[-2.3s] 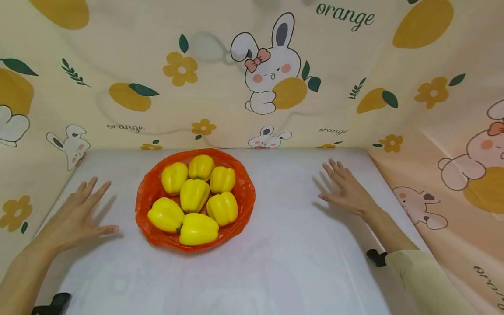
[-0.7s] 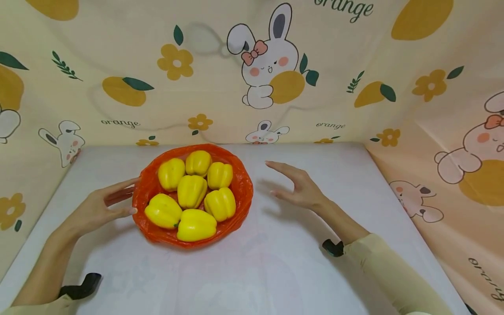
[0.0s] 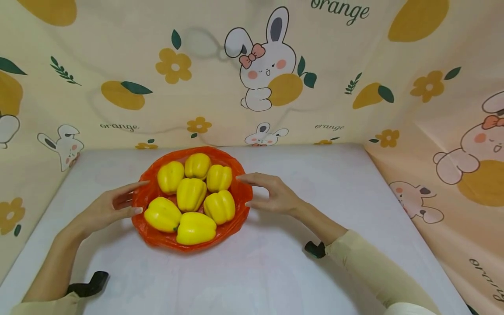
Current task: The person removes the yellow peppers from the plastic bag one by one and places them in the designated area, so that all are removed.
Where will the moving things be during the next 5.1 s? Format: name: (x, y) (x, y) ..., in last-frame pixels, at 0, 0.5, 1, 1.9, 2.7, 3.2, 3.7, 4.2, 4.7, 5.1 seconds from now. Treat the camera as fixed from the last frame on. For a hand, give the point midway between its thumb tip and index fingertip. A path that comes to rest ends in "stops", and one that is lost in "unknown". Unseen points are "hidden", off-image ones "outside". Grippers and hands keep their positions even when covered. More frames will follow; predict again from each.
yellow bell pepper: (220, 207) (220, 207) (220, 207) (221, 208) (237, 180) (253, 166) (266, 157) (274, 150) stops
right hand: (247, 192) (231, 199) (225, 203) (224, 208) (241, 179) (257, 164) (271, 155) (278, 148) (282, 147) (283, 147)

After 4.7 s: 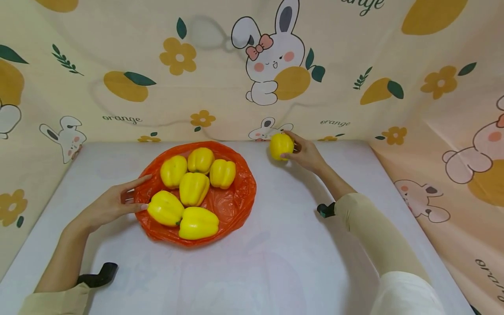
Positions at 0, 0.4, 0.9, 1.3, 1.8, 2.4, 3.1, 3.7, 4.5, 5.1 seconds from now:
yellow bell pepper: (222, 173) (222, 173) (222, 173) (222, 173) (222, 173) (222, 173) (222, 173) (222, 173) (222, 173) (229, 165)
right hand: (287, 143) (287, 143) (290, 144) (293, 144) (293, 139) (278, 143) (244, 159) (230, 168) (227, 172) (234, 165)

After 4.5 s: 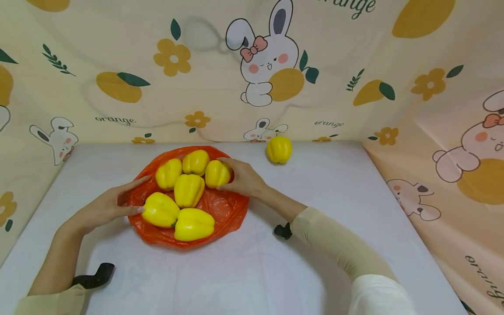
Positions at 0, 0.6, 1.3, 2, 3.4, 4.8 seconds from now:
yellow bell pepper: (217, 174) (225, 166) (242, 154) (270, 144) (302, 140) (301, 149)
right hand: (223, 173) (229, 166) (248, 153) (276, 141) (308, 138) (308, 145)

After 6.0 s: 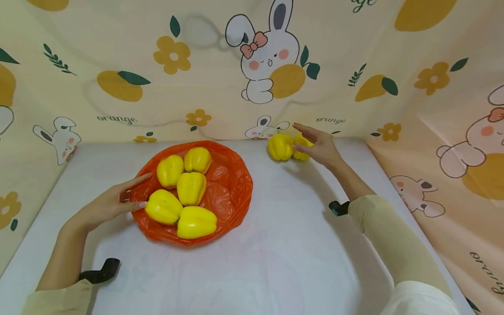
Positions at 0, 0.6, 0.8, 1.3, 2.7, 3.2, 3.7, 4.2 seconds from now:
yellow bell pepper: (197, 160) (197, 160) (197, 160) (197, 160) (197, 159) (201, 153) (217, 144) (240, 138)
right hand: (297, 136) (261, 142) (250, 144) (222, 150) (204, 156) (208, 150) (226, 142) (249, 136)

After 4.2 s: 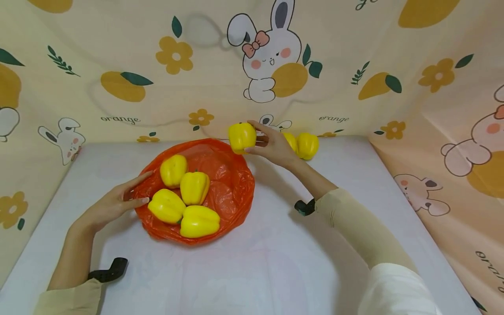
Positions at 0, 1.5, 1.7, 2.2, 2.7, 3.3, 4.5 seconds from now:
yellow bell pepper: (242, 137) (309, 132) (316, 131) (327, 137) (331, 142) (329, 148) (329, 148)
right hand: (251, 136) (318, 131) (325, 131) (336, 134) (341, 140) (338, 146) (326, 140)

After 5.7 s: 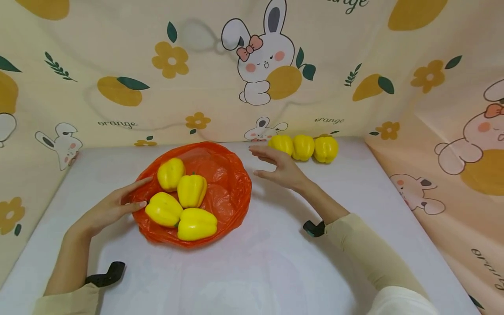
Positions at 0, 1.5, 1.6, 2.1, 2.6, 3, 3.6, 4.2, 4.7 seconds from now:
yellow bell pepper: (191, 191) (191, 188) (191, 187) (192, 185) (198, 175) (213, 166) (240, 162) (261, 161) (279, 165)
right hand: (257, 161) (201, 186) (200, 186) (197, 183) (204, 173) (220, 163) (247, 160) (269, 159) (287, 164)

